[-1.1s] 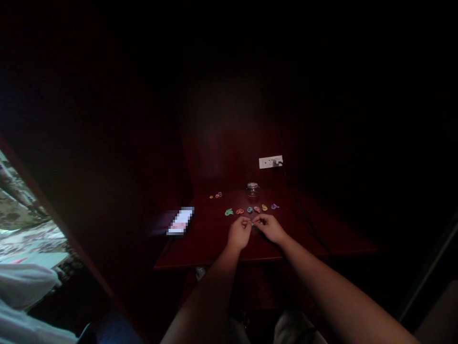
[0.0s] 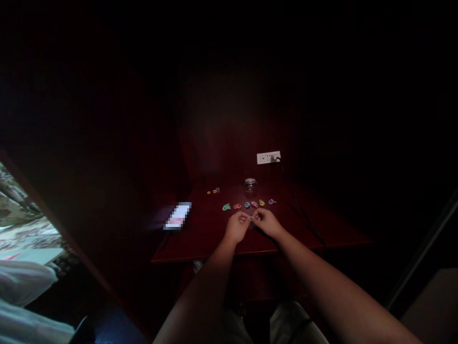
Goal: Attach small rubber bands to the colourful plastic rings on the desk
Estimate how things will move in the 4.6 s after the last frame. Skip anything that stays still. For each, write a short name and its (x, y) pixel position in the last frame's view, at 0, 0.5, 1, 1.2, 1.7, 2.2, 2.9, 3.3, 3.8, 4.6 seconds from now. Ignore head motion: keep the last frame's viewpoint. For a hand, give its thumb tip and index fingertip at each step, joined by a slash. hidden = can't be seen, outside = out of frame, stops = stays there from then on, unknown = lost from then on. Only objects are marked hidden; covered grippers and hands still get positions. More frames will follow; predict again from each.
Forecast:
right hand: (252, 220)/(253, 219) (253, 218)/(252, 220) (254, 219)/(253, 221) (253, 218)/(253, 220) (253, 220)/(254, 222) (259, 212)/(259, 217) (254, 221)/(256, 223) stops

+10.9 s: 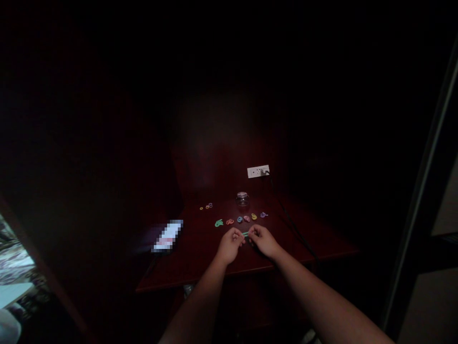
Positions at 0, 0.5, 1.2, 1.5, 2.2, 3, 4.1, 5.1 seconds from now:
small green rubber band: (245, 234) (234, 230) (245, 235) (244, 234) (244, 234) (245, 236) stops
left hand: (244, 237)/(242, 239) (235, 231)/(233, 232) (244, 238)/(243, 238) (243, 238)/(242, 238) (243, 238)/(243, 239) (244, 239)/(244, 239) (245, 237)/(244, 237) (247, 241)/(245, 239)

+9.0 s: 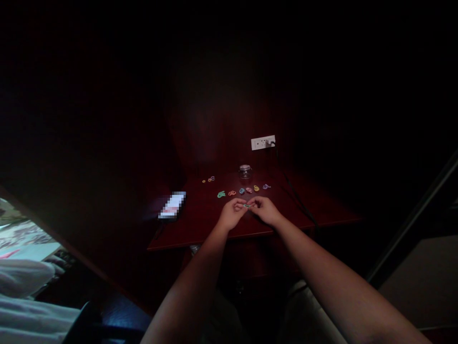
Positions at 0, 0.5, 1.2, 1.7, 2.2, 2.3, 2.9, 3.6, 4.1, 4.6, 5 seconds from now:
left hand: (249, 209)/(247, 205) (247, 208)/(246, 207) (248, 209)/(246, 208) (247, 209)/(245, 209) (248, 211)/(246, 211) (248, 210)/(246, 211) (248, 210)/(246, 210) (249, 212)/(248, 208) (246, 208)/(246, 207) (247, 209)/(247, 208) (240, 204)/(240, 205)

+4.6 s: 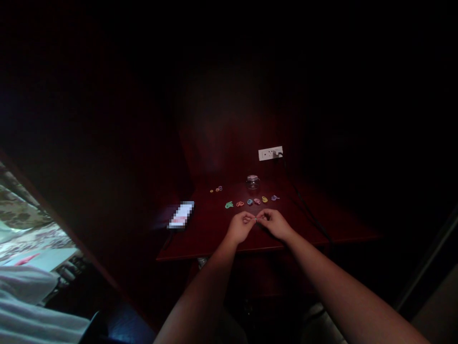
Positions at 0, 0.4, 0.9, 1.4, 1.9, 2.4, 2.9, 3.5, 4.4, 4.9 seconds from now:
small green rubber band: (256, 219) (250, 215) (227, 201) (230, 203) hidden hidden hidden hidden hidden hidden
small yellow rubber band: (211, 191) (211, 191) (211, 191) (211, 191) (211, 191) hidden hidden (238, 204) (256, 219) (256, 219)
left hand: (256, 220)/(255, 219) (248, 214)/(248, 215) (226, 202)/(226, 202) (228, 204)/(227, 204) (212, 199)/(210, 197) (217, 193)/(213, 190) (214, 195)/(213, 197) (238, 203)/(238, 205) (258, 222)/(256, 217) (258, 222)/(255, 217)
right hand: (257, 219)/(257, 220) (258, 219)/(258, 221) (258, 221)/(259, 224) (257, 224)/(258, 228) (257, 226)/(257, 231) (258, 229)/(256, 230) (258, 226)/(258, 228) (256, 221)/(257, 222) stops

